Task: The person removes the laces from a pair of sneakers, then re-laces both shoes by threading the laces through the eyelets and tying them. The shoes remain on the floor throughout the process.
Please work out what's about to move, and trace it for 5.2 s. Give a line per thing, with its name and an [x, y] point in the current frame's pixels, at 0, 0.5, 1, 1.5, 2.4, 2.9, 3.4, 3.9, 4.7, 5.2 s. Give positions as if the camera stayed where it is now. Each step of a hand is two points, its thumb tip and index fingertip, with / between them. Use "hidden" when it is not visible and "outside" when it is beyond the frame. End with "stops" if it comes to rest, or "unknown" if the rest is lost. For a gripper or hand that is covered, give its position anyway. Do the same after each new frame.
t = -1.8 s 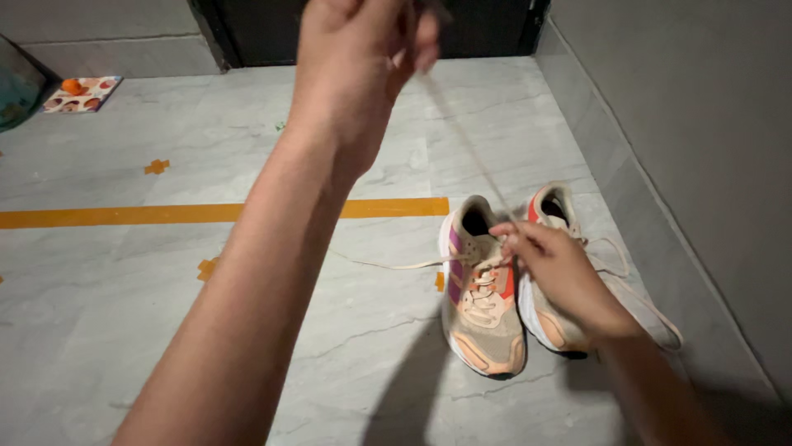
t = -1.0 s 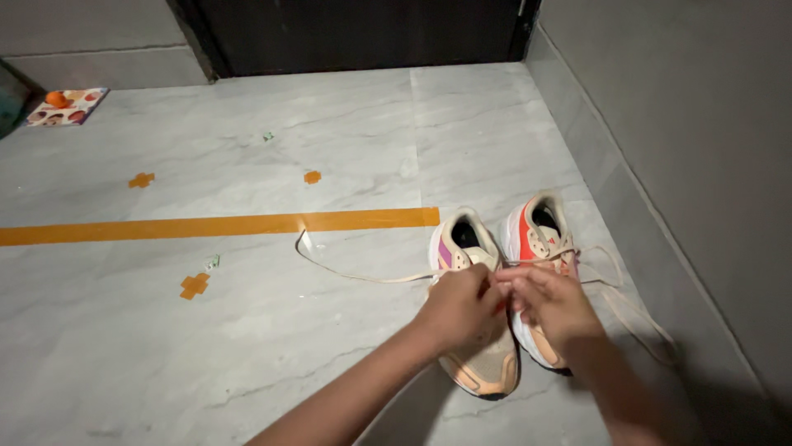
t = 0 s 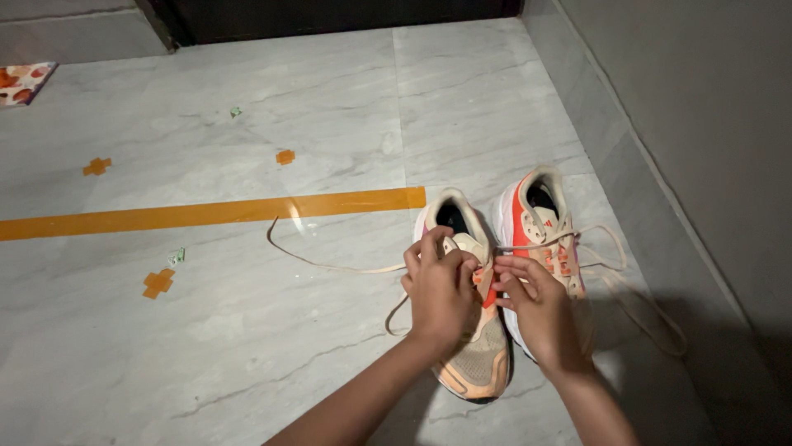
cream and peach sneaker with purple stripes: [470, 301] [465, 301] [466, 296] [463, 298] [464, 294] [464, 293] [463, 296] [463, 299] [458, 302] [449, 298]
cream shoelace: [485, 266] [486, 269] [479, 261] [474, 264] [464, 270] [470, 274] [470, 278] [471, 281] [463, 283] [449, 286]
left hand: [470, 268]/[473, 268] [478, 267]/[481, 264] [450, 242]/[454, 240] [435, 250]/[441, 241] [413, 268]/[419, 253] [456, 298]/[451, 275] [459, 305]/[459, 292] [460, 309]/[458, 287] [440, 308]/[449, 286] [458, 404]/[474, 368]
right hand: [504, 275]/[496, 263] [498, 272]/[496, 262] [680, 153]/[660, 155] unknown

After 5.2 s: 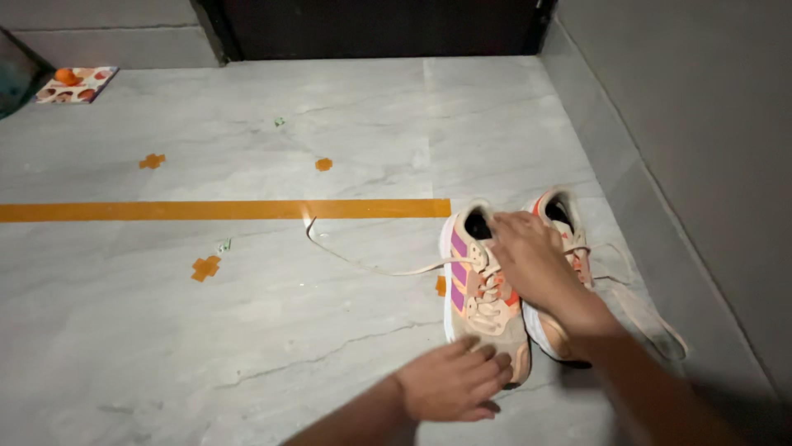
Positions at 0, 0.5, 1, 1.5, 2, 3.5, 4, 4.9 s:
cream and peach sneaker with purple stripes: [484, 295] [486, 297] [486, 300] [489, 298] [490, 299] [490, 298] [501, 302] [501, 302]
cream shoelace: [483, 282] [483, 282] [483, 282] [483, 282] [483, 282] [490, 278] [502, 271] [516, 256]
left hand: [490, 392]/[507, 358] [484, 397]/[504, 378] [480, 395]/[504, 369] [476, 390]/[499, 371] [470, 383]/[500, 369] [475, 263]/[470, 252] [470, 264]/[469, 256] [501, 202]/[510, 219]
right hand: [498, 246]/[495, 224] [514, 209]/[510, 213] [501, 252]/[495, 247] [505, 248]/[496, 251] [504, 246]/[493, 249] [519, 250]/[519, 235] [546, 278]/[553, 275] [586, 214]/[565, 226]

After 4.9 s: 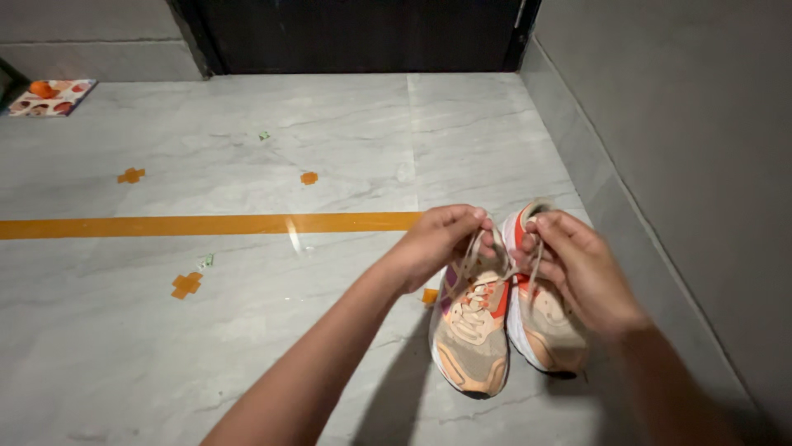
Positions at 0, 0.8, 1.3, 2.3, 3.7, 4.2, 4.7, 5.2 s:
cream shoelace: [491, 265] [528, 229] [526, 228] [481, 227] [496, 259] [514, 266] [492, 302] [483, 304]
left hand: [475, 213]/[485, 229] [519, 232]/[494, 225] [527, 177]/[519, 211] [471, 131]/[479, 194] [437, 199]/[452, 216] [430, 201]/[445, 216] [408, 252]/[401, 268] [456, 311]/[452, 284]
right hand: [556, 222]/[537, 234] [551, 199]/[551, 210] [515, 238]/[541, 202] [493, 273]/[483, 250] [571, 290]/[556, 274] [677, 270]/[721, 212] [655, 293]/[649, 262] [497, 325]/[505, 309]

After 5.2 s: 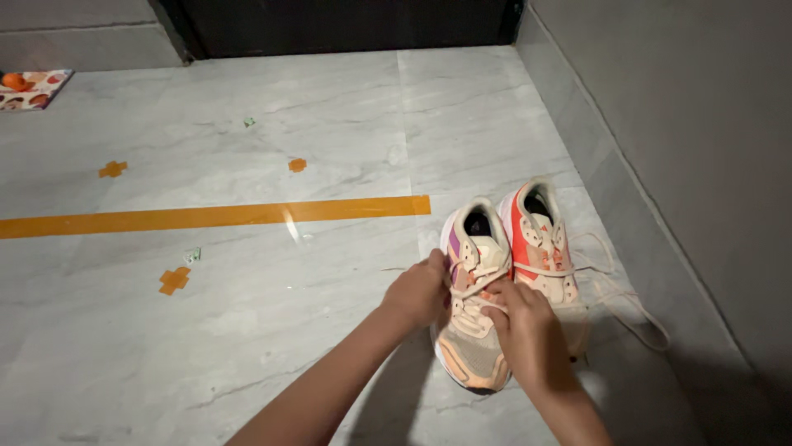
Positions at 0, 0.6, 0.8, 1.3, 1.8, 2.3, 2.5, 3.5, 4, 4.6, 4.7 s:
cream shoelace: [474, 289] [479, 270] [474, 269] [477, 277] [502, 260] [501, 257] [495, 256] [485, 254] [485, 258] [483, 269] [481, 270]
left hand: [447, 296]/[443, 269] [385, 262]/[385, 261] [380, 265]/[382, 263] [458, 280]/[449, 271] [494, 229]/[504, 241] [496, 253]/[495, 252] [488, 249]/[488, 253] [485, 254]/[479, 258] [459, 233]/[466, 242] [420, 261]/[429, 262] [419, 259]/[428, 259]
right hand: [488, 309]/[495, 292] [567, 283]/[572, 282] [559, 283]/[563, 280] [514, 297]/[519, 288] [527, 236]/[511, 237] [502, 262]/[494, 236] [499, 268]/[484, 245] [497, 260]/[494, 250] [505, 260]/[501, 251] [545, 273]/[538, 266] [544, 272]/[536, 265]

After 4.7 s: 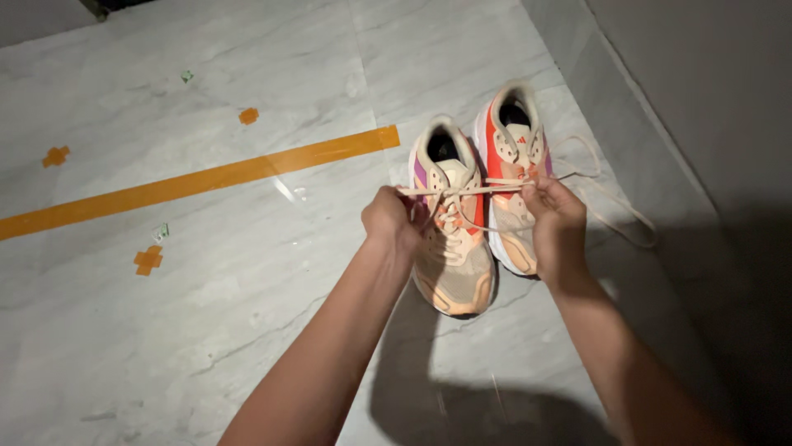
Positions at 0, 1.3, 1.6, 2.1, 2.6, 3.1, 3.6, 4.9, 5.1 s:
cream shoelace: [454, 195] [319, 192] stops
cream shoelace: [585, 180] [585, 180] [558, 170] [560, 175] [598, 28] outside outside outside outside
left hand: [394, 192]/[403, 191] [487, 126]/[458, 77] [533, 202]/[533, 147] [525, 170]/[518, 166] [295, 147]/[307, 134] [382, 140]/[387, 143] outside outside outside
right hand: [525, 187]/[517, 180] [579, 150]/[558, 116] [558, 165]/[559, 138] [543, 182]/[547, 181] outside/[727, 7] outside outside outside outside

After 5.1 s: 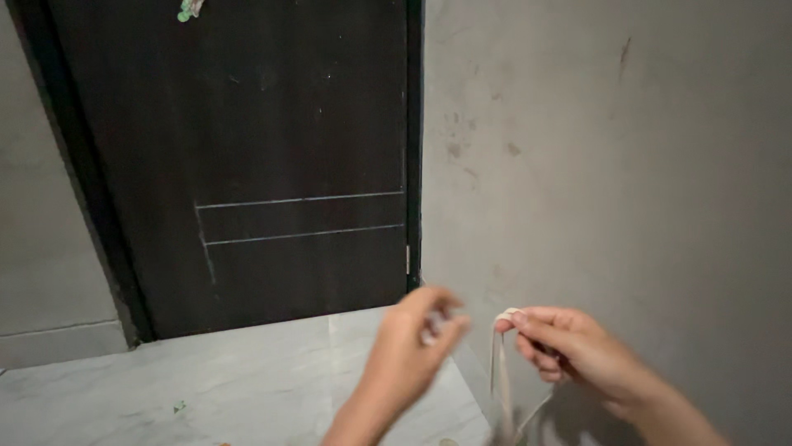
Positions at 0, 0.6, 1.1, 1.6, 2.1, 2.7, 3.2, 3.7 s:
cream shoelace: [507, 320] [497, 330] [513, 355] [445, 334] [455, 321] outside outside outside
left hand: [459, 327]/[446, 312] [486, 326]/[496, 311] [505, 320]/[508, 314] [374, 333]/[376, 336] [359, 352]/[362, 355] [442, 379]/[451, 398] outside outside
right hand: [521, 316]/[507, 337] [513, 316]/[489, 322] [502, 331]/[504, 347] [517, 312]/[506, 328] [560, 267]/[548, 267] [581, 294]/[576, 299] outside outside

